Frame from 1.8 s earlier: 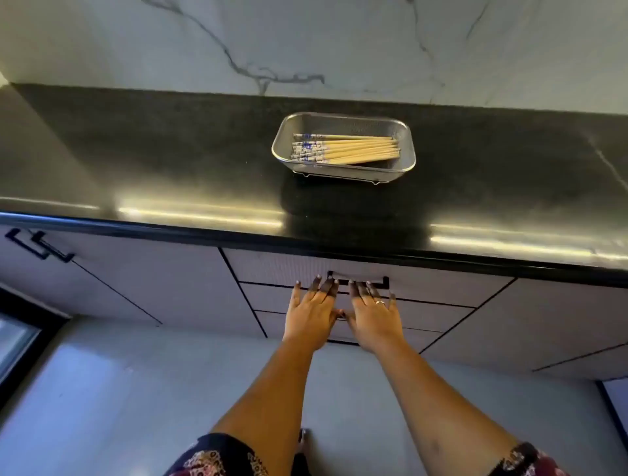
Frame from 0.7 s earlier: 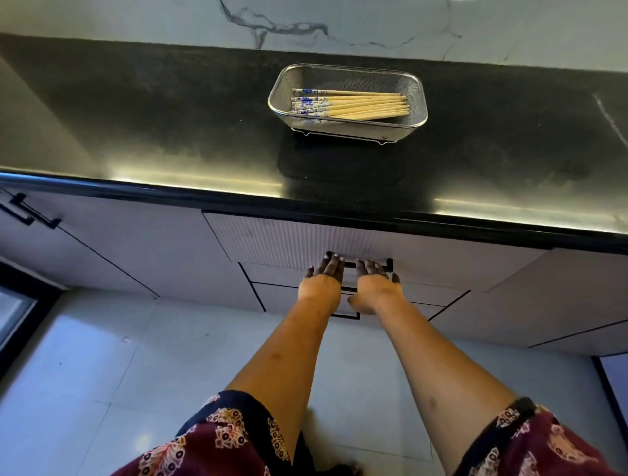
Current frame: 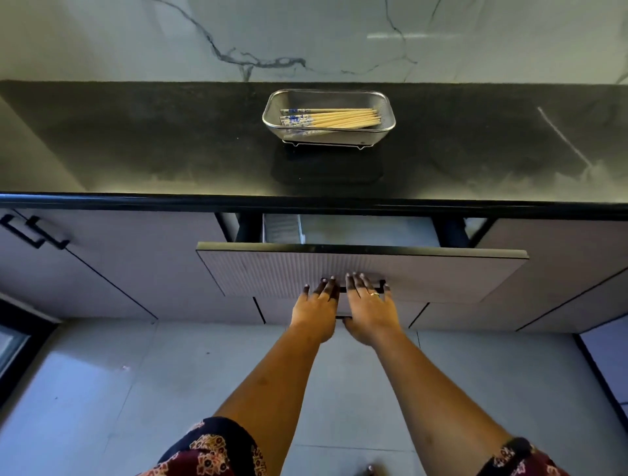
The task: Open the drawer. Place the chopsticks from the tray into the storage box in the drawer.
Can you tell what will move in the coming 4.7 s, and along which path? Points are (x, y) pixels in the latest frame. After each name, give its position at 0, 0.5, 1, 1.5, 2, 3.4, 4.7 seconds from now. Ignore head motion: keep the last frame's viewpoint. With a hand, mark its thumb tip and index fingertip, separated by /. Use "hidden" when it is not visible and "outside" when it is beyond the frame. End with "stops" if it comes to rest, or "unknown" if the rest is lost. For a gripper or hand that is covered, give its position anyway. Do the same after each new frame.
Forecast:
kitchen drawer with ribbed front: (359, 261) (358, 296) (362, 323) (365, 341) (385, 304) stops
left hand: (331, 311)/(337, 275) (293, 349)/(276, 299) (266, 414)/(268, 351) (245, 425)/(233, 370) (217, 363)/(207, 333) (192, 153)/(196, 132) (307, 115)/(322, 118)
right hand: (347, 310)/(351, 269) (331, 348)/(341, 291) (326, 417)/(340, 351) (301, 422)/(303, 399) (267, 358)/(287, 332) (214, 111)/(237, 118) (319, 122)/(331, 131)

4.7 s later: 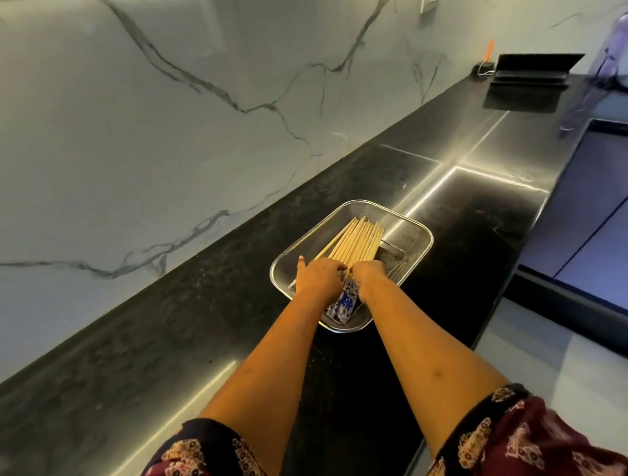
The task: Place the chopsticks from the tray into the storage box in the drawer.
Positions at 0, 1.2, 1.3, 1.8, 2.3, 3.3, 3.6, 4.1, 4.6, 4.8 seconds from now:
bunch of wooden chopsticks with blue-patterned ends: hidden hidden hidden (323, 258) (287, 260) (319, 243) (391, 264) (579, 404) outside outside
left hand: (338, 273)/(346, 263) (339, 282)/(346, 272) (338, 281)/(345, 272) (325, 234)/(341, 247) (281, 239)/(285, 232) (326, 231)/(334, 223) (387, 249)/(396, 239) (507, 352)/(519, 350) outside/(571, 474) outside/(497, 471)
right hand: (354, 271)/(359, 268) (356, 275)/(357, 272) (351, 270)/(357, 270) (323, 253)/(312, 254) (353, 254)/(331, 270) (396, 251)/(358, 257) (445, 269)/(411, 278) (558, 402)/(543, 409) outside outside

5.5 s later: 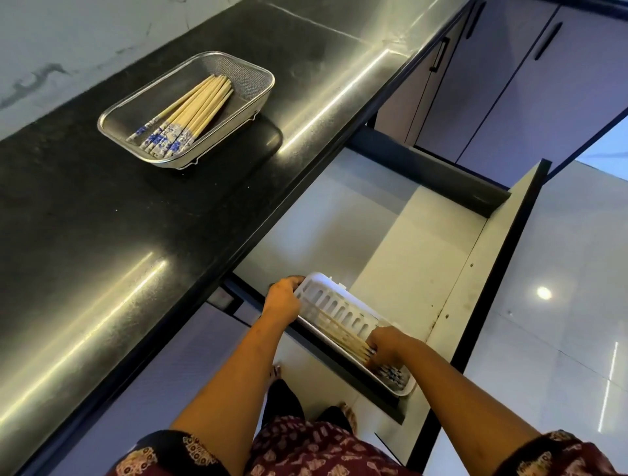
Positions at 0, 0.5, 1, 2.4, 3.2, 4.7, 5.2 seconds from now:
bunch of wooden chopsticks with blue-patterned ends: hidden hidden hidden hidden hidden (136, 98) (94, 91)
left hand: (294, 296)/(306, 284) (299, 296)/(308, 284) (298, 298)/(305, 288) (162, 161)/(169, 130) (159, 136)/(174, 132) (127, 74)/(146, 83) (83, 73)/(85, 65)
right hand: (368, 366)/(380, 364) (366, 356)/(365, 355) (367, 343)/(361, 332) (199, 163)/(197, 163) (190, 131)/(201, 129) (132, 107)/(118, 108) (154, 70)/(134, 92)

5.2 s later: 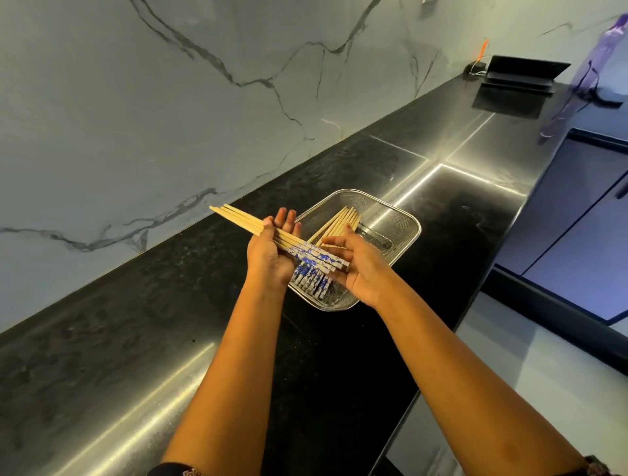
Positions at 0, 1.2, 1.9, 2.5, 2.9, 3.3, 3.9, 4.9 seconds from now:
bunch of wooden chopsticks with blue-patterned ends: (282, 238) (447, 387) outside outside outside outside hidden hidden
left hand: (273, 221)/(277, 215) (459, 373)/(470, 366) outside outside/(439, 463) outside/(445, 474) outside/(440, 468) outside/(440, 469) outside/(444, 464)
right hand: (343, 226)/(321, 244) (511, 354)/(469, 363) (528, 461)/(516, 455) outside outside outside outside outside

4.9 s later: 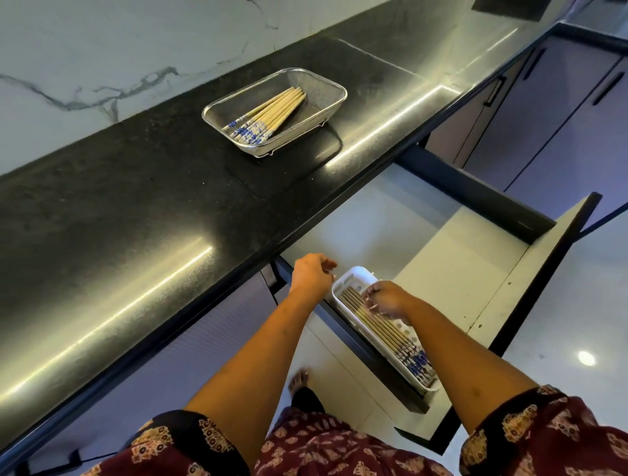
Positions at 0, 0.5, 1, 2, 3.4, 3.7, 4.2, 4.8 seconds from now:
bunch of wooden chopsticks with blue-patterned ends: hidden hidden hidden hidden (198, 84) (199, 78) (224, 82) (344, 203)
left hand: (333, 276)/(331, 264) (269, 166)/(270, 160) (225, 111)/(229, 104) (239, 125)/(255, 121) (186, 61)/(189, 53) (192, 55)/(194, 48) (227, 64)/(231, 59) (354, 186)/(363, 179)
right hand: (372, 297)/(361, 301) (303, 163)/(291, 162) (267, 106)/(258, 103) (264, 133)/(274, 132) (261, 74)/(241, 82) (285, 74)/(256, 76) (312, 79)/(276, 82) (340, 161)/(335, 176)

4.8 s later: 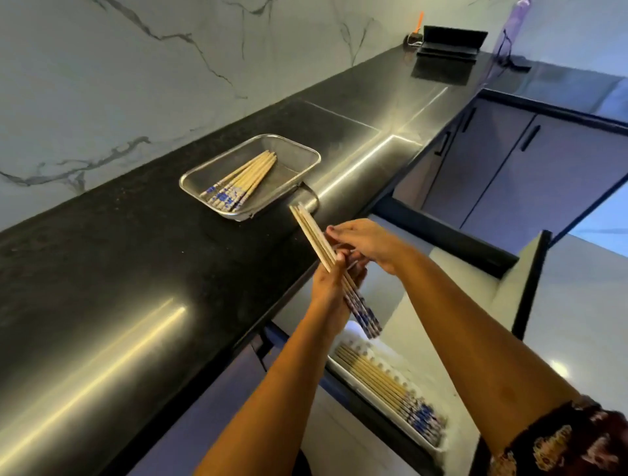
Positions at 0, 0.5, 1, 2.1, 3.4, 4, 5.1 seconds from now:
bunch of wooden chopsticks with blue-patterned ends: (336, 269) (378, 322) (393, 355) (395, 372) hidden hidden hidden
left hand: (344, 252)/(352, 244) (378, 320)/(380, 320) (330, 348)/(331, 338) (325, 347)/(329, 338) (327, 348)/(328, 340) (326, 350)/(328, 341) (323, 303)/(326, 291)
right hand: (328, 230)/(323, 242) (365, 298)/(360, 304) (374, 346)/(390, 354) (379, 361)/(375, 357) (381, 362)/(375, 357) (375, 360)/(370, 350) (344, 313)/(340, 309)

